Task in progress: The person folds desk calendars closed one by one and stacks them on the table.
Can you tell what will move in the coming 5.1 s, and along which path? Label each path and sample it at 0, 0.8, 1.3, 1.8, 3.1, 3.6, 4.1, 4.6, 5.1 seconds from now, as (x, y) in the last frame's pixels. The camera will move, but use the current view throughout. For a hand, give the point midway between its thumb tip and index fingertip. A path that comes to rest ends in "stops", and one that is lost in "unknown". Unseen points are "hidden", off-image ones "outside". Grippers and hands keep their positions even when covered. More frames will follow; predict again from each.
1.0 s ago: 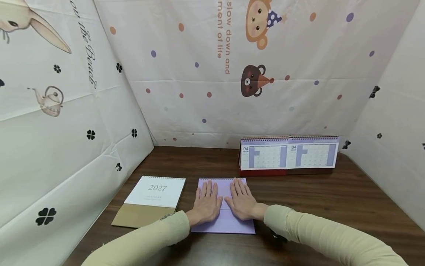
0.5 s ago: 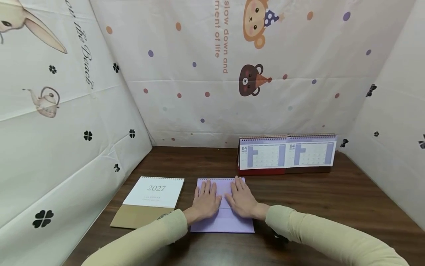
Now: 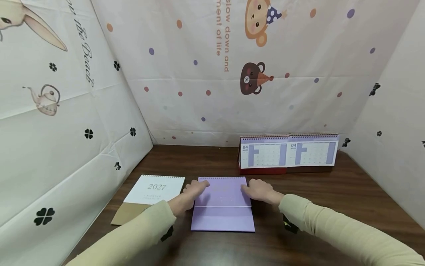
purple desk calendar: (223, 202) (224, 201) (211, 195) (182, 193) (155, 201) (151, 201) stops
left hand: (202, 186) (199, 183) (188, 178) (158, 176) (140, 175) (201, 151) (233, 138) (241, 136) (241, 136)
right hand: (248, 192) (247, 195) (236, 190) (209, 190) (193, 189) (249, 140) (292, 124) (287, 126) (279, 129)

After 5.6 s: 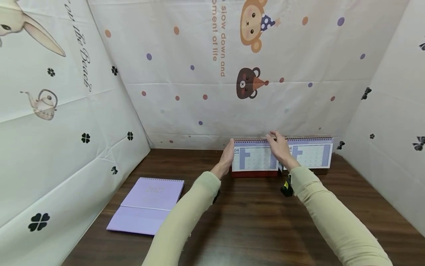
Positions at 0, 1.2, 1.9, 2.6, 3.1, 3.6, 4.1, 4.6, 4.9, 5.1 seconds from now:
left hand: (234, 139) (232, 147) (232, 145) (232, 135) (231, 130) (230, 131) (234, 133) (238, 138) stops
right hand: (272, 132) (284, 136) (286, 135) (282, 130) (281, 124) (283, 121) (284, 122) (282, 126) (279, 127) (279, 128)

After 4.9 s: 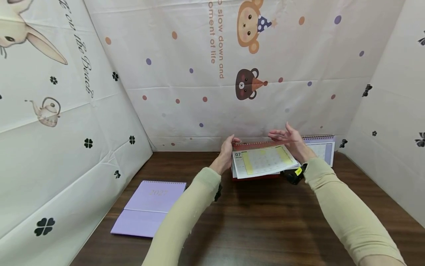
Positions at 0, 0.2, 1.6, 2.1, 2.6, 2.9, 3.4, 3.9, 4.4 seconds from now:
red desk calendar: (258, 160) (258, 160) (255, 160) (255, 161) (254, 157) (254, 155) (254, 162) (250, 173) (249, 178)
left hand: (239, 139) (240, 139) (233, 150) (233, 150) (232, 145) (231, 141) (231, 143) (228, 151) (226, 156)
right hand: (279, 127) (279, 128) (283, 143) (283, 139) (279, 135) (281, 134) (274, 139) (267, 154) (266, 159)

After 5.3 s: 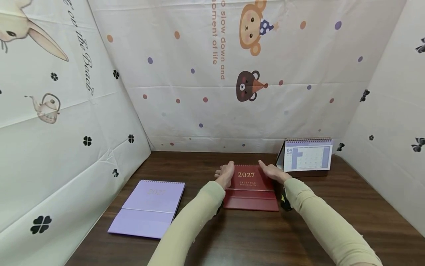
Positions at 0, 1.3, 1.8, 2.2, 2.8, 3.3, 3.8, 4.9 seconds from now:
left hand: (231, 168) (241, 174) unknown
right hand: (265, 167) (256, 175) stops

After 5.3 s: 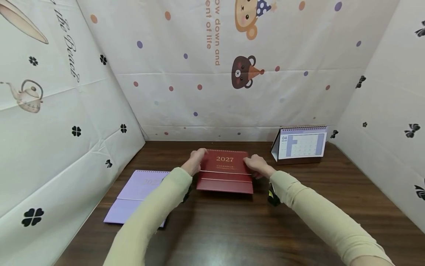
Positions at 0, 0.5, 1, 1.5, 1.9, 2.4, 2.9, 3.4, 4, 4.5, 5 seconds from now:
red desk calendar: (225, 171) (201, 170) (176, 176) (156, 184) (147, 189) (145, 194) stops
left hand: (206, 154) (182, 154) (159, 158) (139, 166) (130, 170) (123, 175) (129, 169) (190, 144) (261, 133) (277, 135) (281, 130)
right hand: (249, 164) (226, 163) (202, 168) (182, 176) (174, 181) (171, 186) (184, 181) (256, 135) (330, 118) (335, 129) (331, 131)

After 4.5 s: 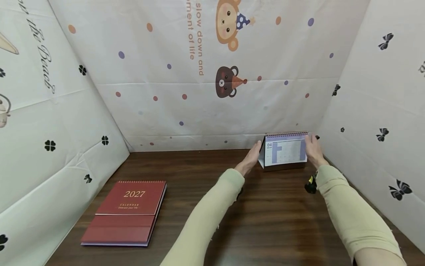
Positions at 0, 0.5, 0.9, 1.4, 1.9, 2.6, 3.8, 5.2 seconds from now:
left hand: (262, 141) (265, 137) (267, 138) (266, 136) (265, 134) (264, 127) (263, 130) (262, 135)
right hand: (315, 135) (312, 137) (316, 138) (322, 137) (318, 134) (325, 126) (327, 121) (321, 138)

